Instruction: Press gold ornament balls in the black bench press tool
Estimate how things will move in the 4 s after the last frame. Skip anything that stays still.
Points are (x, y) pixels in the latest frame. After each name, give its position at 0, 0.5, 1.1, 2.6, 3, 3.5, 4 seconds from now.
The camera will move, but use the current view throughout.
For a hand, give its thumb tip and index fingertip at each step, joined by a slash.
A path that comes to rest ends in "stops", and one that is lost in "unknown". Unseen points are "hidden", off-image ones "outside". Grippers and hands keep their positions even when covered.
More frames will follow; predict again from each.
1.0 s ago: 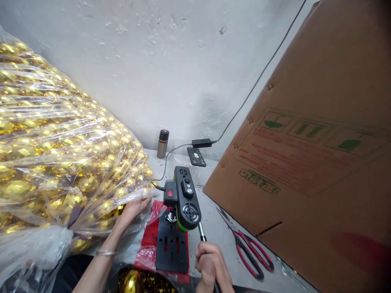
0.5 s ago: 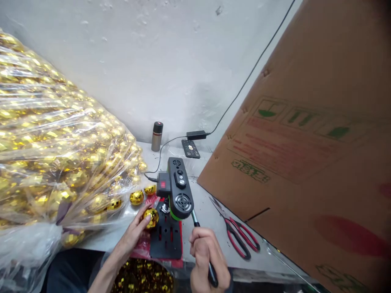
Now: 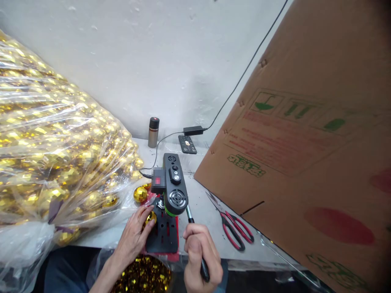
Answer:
gold faceted ornament ball: (150, 217) (159, 221) (157, 225) (165, 226) stops
left hand: (151, 221)/(153, 207) (161, 226)/(157, 211) (161, 231)/(158, 214) (167, 232)/(166, 218) stops
right hand: (193, 237)/(184, 255) (196, 227)/(187, 245) (195, 232)/(186, 249) (195, 241)/(180, 253) (195, 244)/(179, 257) (194, 244)/(178, 257) (193, 247)/(180, 256)

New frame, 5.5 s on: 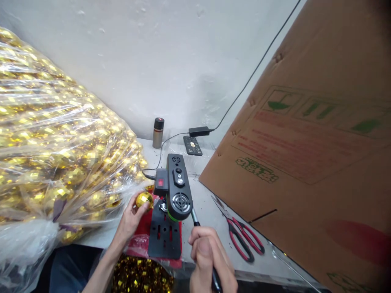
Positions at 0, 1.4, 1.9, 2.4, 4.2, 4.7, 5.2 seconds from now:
gold faceted ornament ball: (144, 201) (167, 228) (167, 228) (167, 228) hidden hidden hidden
gold faceted ornament ball: (150, 189) (150, 189) (150, 189) (150, 189) hidden hidden (147, 222)
left hand: (146, 200)/(144, 193) (169, 235)/(167, 218) stops

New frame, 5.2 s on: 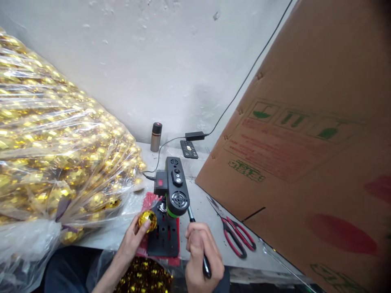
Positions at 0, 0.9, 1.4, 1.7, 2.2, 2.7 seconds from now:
gold faceted ornament ball: (147, 221) (166, 227) stops
left hand: (147, 217)/(148, 212) (165, 235)/(164, 219) (165, 235)/(165, 222) stops
right hand: (194, 232)/(186, 248) (194, 238)/(186, 256) (194, 244)/(181, 257) (195, 245)/(180, 257) (195, 246)/(180, 258) (193, 251)/(180, 260)

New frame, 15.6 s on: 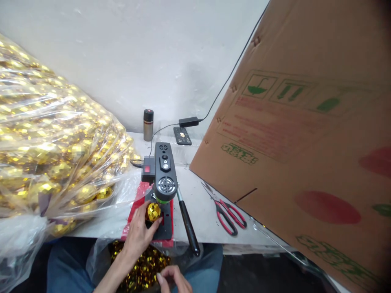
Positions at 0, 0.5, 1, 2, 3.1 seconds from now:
gold faceted ornament ball: (153, 212) (155, 213) (159, 214) stops
press lever with black grip: (188, 224) (188, 224) (189, 224) (171, 211) hidden
left hand: (159, 216)/(151, 203) (155, 218)/(154, 203) (162, 216)/(159, 204) stops

